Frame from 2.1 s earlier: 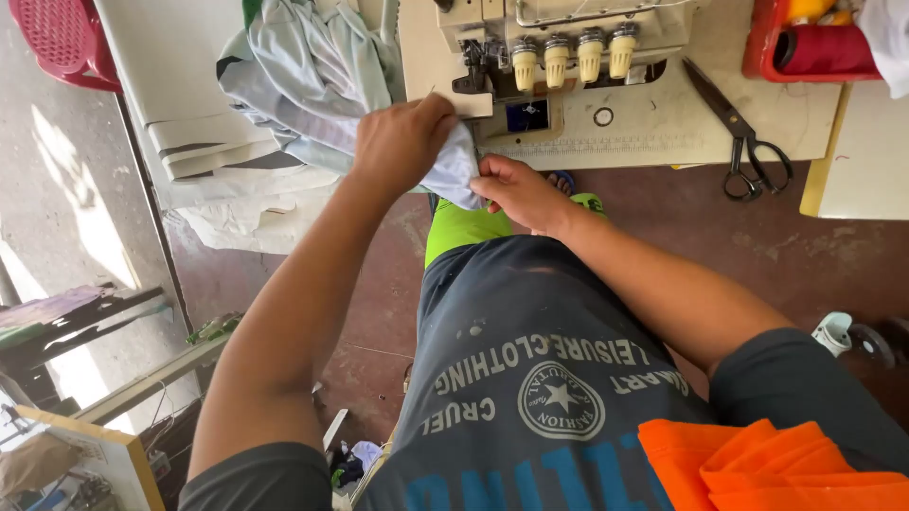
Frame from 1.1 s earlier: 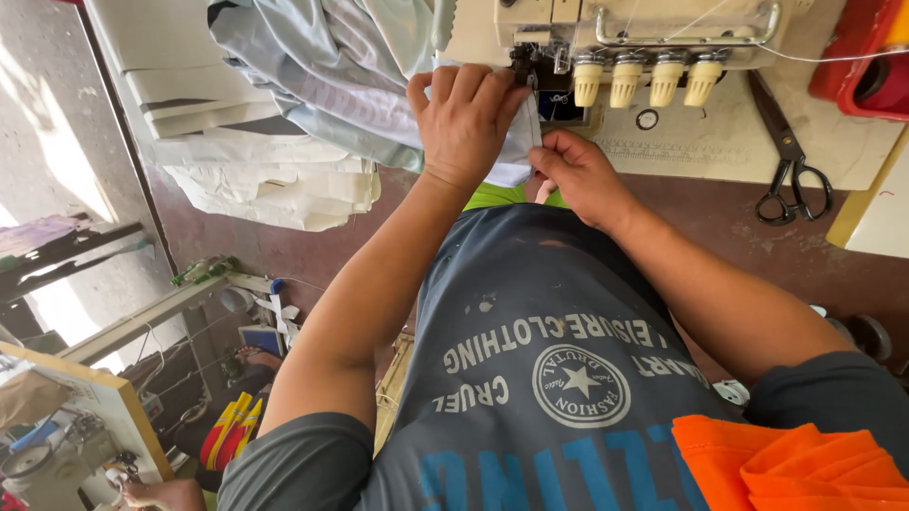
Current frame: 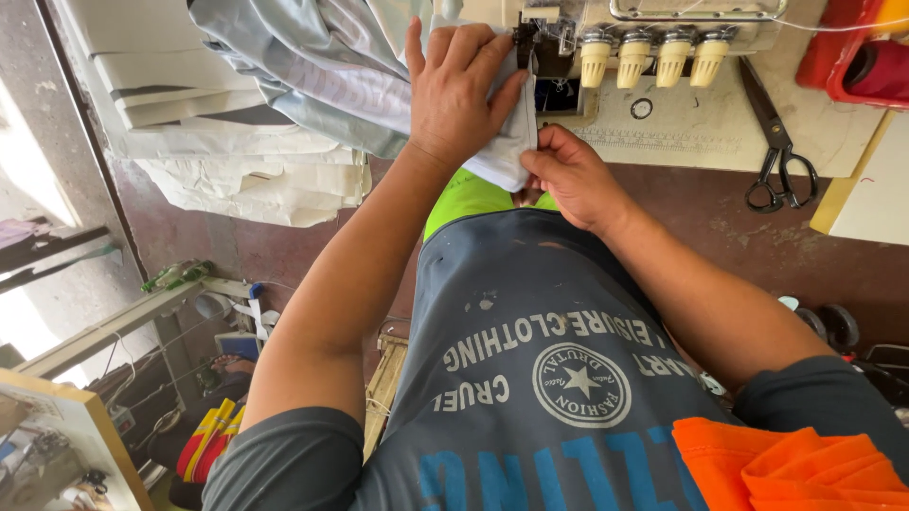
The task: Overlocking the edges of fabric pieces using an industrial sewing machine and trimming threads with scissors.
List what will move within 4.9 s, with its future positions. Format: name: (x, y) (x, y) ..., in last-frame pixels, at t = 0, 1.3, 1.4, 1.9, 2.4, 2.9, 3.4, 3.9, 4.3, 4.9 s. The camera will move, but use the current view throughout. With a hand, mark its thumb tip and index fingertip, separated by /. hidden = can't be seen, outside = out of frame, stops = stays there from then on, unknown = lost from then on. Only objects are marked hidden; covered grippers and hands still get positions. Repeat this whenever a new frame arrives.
pale blue-grey jersey garment: (355, 71) (351, 71) (353, 69) (344, 72) (343, 64) (347, 56) (347, 42) (349, 36) (345, 52) (343, 60)
left hand: (524, 70)/(507, 37) (521, 81)/(508, 38) (503, 74)/(504, 33) (491, 28)/(473, 41) (488, 51)/(485, 35) (501, 54)/outside (500, 4)/outside (496, 52)/outside (496, 37)/outside outside
right hand: (522, 158)/(529, 157) (519, 165)/(523, 174) (521, 160)/(523, 169) (512, 148)/(520, 156) (505, 145)/(513, 159) (503, 161)/(499, 168) (508, 147)/(506, 160) (497, 162)/(486, 147) (499, 161)/(501, 174) (519, 129)/(522, 141)

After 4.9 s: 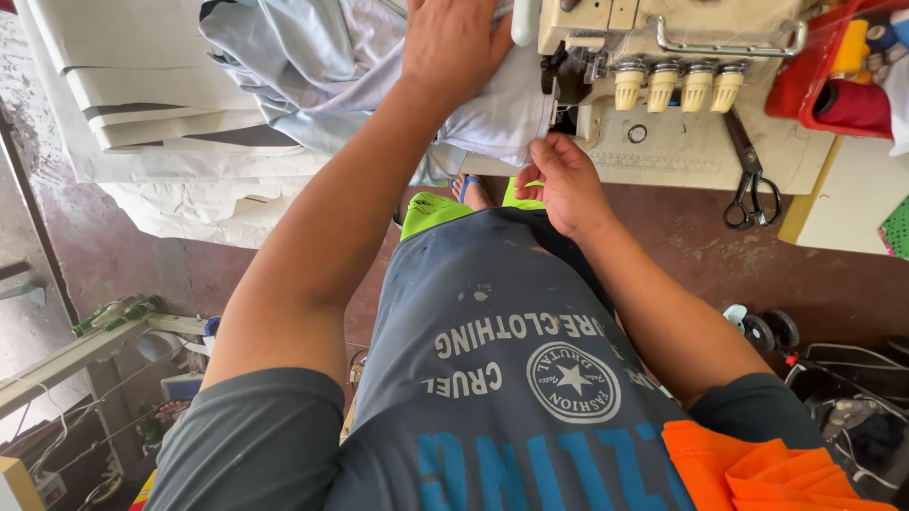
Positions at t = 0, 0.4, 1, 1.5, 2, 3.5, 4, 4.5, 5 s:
pale blue-grey jersey garment: (362, 74) (366, 71) (415, 68) (406, 96) (396, 72) (400, 84) (398, 79) (388, 77) (388, 69)
left hand: (509, 18)/(491, 7) (473, 99)/(448, 31) (458, 96)/(441, 98) (354, 85)/(343, 65) (488, 195)/(473, 190) (489, 239)/(486, 233) (531, 221)/(519, 202) (519, 166)/(536, 133) (525, 161)/(534, 129)
right hand: (534, 145)/(536, 157) (512, 151)/(516, 152) (557, 140)/(567, 144) (509, 138)/(509, 144) (531, 121)/(532, 128) (466, 147)/(467, 126) (521, 160)/(523, 172) (503, 191)/(511, 190) (501, 200)/(508, 197)

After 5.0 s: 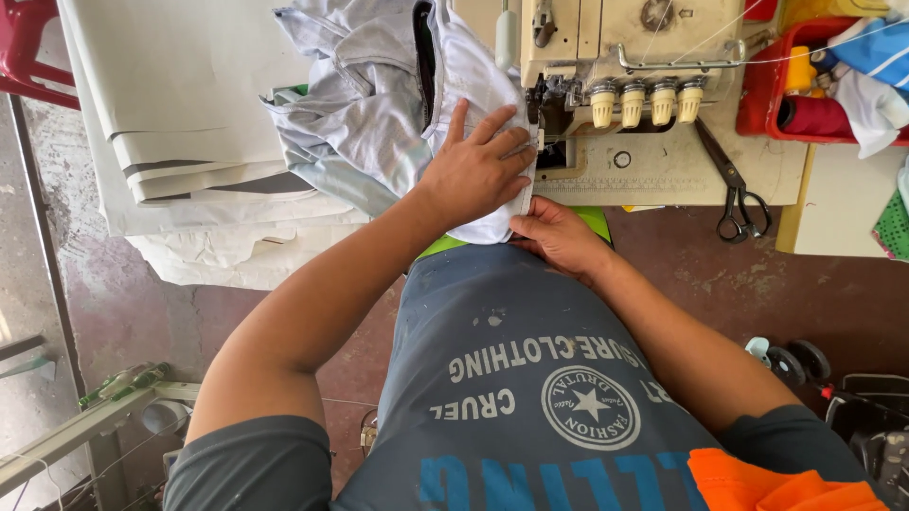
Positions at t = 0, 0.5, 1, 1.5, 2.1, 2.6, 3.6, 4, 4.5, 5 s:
left hand: (528, 181)/(533, 153) (523, 176)/(534, 143) (529, 173)/(537, 143) (528, 172)/(533, 144) (530, 162)/(530, 140) (531, 158)/(523, 140) (521, 162)/(516, 130) (528, 163)/(517, 131) (521, 156)/(515, 121) (523, 157)/(519, 123)
right hand: (508, 220)/(514, 218) (512, 216)/(512, 215) (519, 208)/(519, 206) (519, 206)/(520, 203) (524, 193)/(525, 193) (526, 195)/(525, 193) (523, 201)/(531, 208) (525, 208)/(528, 213) (523, 207)/(527, 210) (531, 208)/(535, 208)

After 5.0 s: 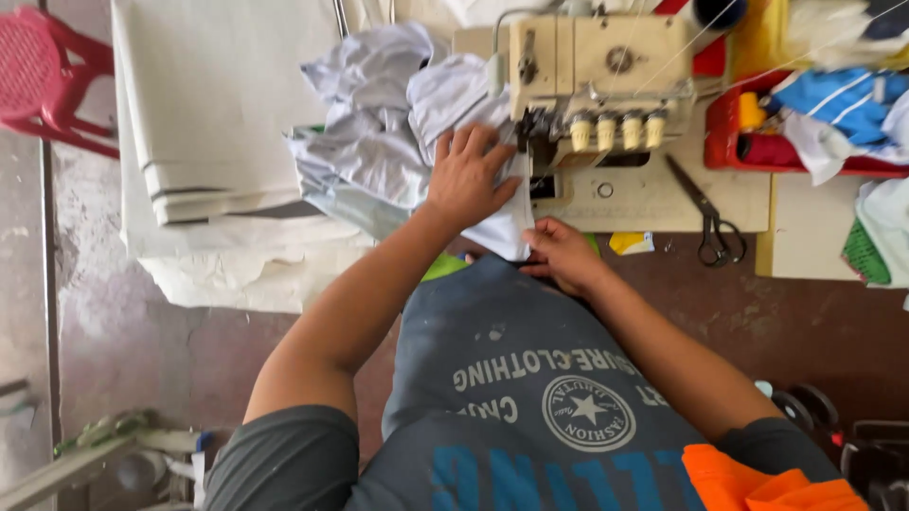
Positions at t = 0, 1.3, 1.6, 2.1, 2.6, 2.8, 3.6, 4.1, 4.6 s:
pale blue-grey jersey garment: (405, 142) (400, 129) (400, 128) (399, 122) (390, 117) (384, 120) (388, 125) (389, 139) (394, 136)
black tailor scissors: (706, 210) (706, 210) (706, 210) (706, 210) (706, 210) (706, 210) (639, 290) (549, 206) (554, 207)
left hand: (516, 183)/(511, 152) (515, 180)/(512, 171) (517, 190)/(512, 160) (510, 175)/(510, 132) (504, 143)/(502, 95) (493, 126)/(482, 83) (420, 151)/(405, 173) (422, 154)/(420, 167) (413, 169)/(408, 179)
right hand: (525, 233)/(528, 233) (523, 203)/(522, 209) (523, 197)/(522, 203) (523, 182)/(522, 195) (552, 202)/(548, 207) (665, 217)/(684, 198) (654, 325)/(639, 289) (569, 238)/(561, 219) (564, 267)/(577, 218)

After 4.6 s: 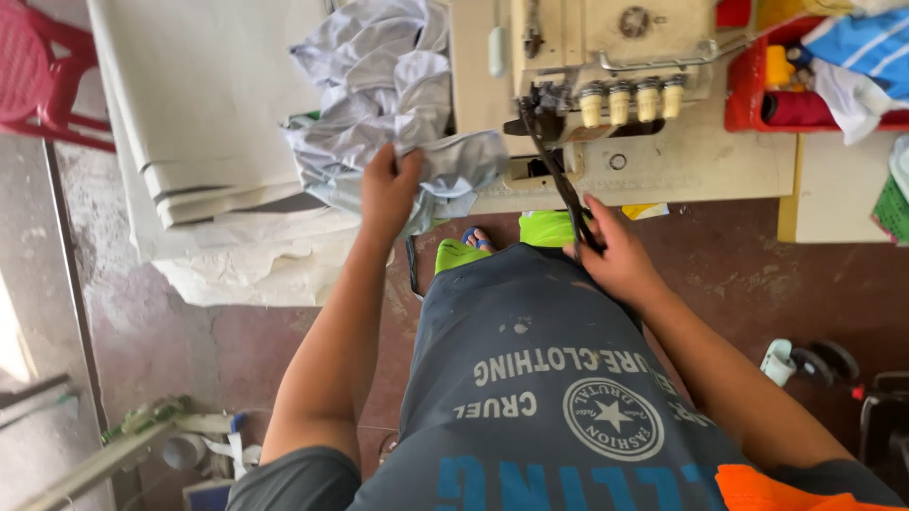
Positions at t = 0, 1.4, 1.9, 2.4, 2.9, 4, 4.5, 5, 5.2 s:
pale blue-grey jersey garment: (391, 121) (408, 119) (298, 129) (295, 160) (304, 155) (311, 152) (299, 141) (316, 139) (331, 143)
black tailor scissors: (562, 185) (714, 361) (690, 369) (575, 284) (510, 235) (443, 191) (427, 182) (438, 192) (484, 207)
left hand: (413, 155)/(408, 165) (129, 183)/(108, 153) (163, 182)/(164, 150) (385, 217)/(391, 203) (298, 160)/(312, 142) (366, 187)/(366, 181) (344, 140)/(365, 138) (364, 154)/(381, 152) (375, 158)/(385, 158)
right hand: (575, 248)/(586, 196) (673, 341)/(666, 343) (662, 357)/(660, 355) (596, 317)/(606, 278) (555, 276)/(550, 239) (489, 234)/(478, 198) (481, 238)/(471, 195) (482, 230)/(468, 200) (518, 250)/(506, 215)

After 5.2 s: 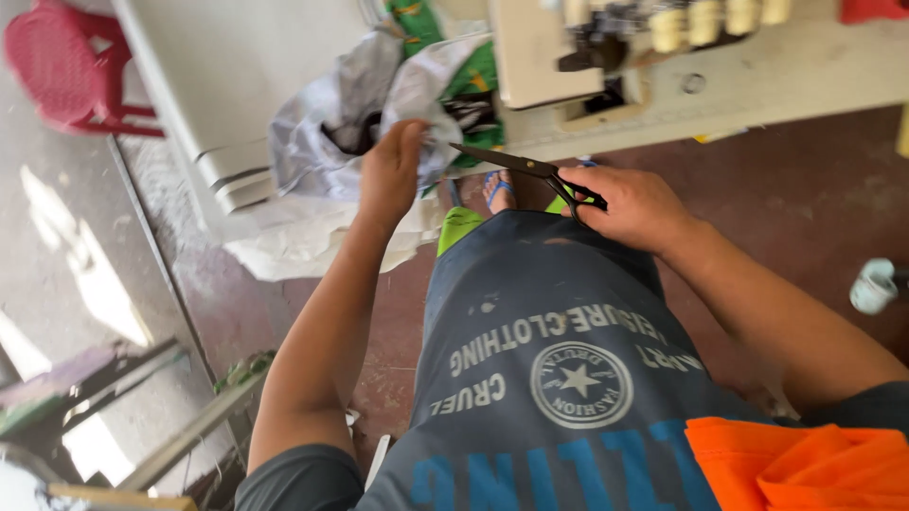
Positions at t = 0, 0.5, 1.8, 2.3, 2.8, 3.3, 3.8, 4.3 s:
pale blue-grey jersey garment: (366, 116) (405, 112) hidden (43, 137) (302, 132) (349, 165) (230, 181) (359, 148)
black tailor scissors: (537, 169) (848, 85) (790, 91) stops
left hand: (414, 128)/(424, 124) (588, 135)/(581, 94) unknown
right hand: (576, 207)/(560, 170) (773, 122)/(795, 96) (471, 175)/(469, 150) outside outside outside (327, 175)/(280, 146) (393, 163)/(390, 158)

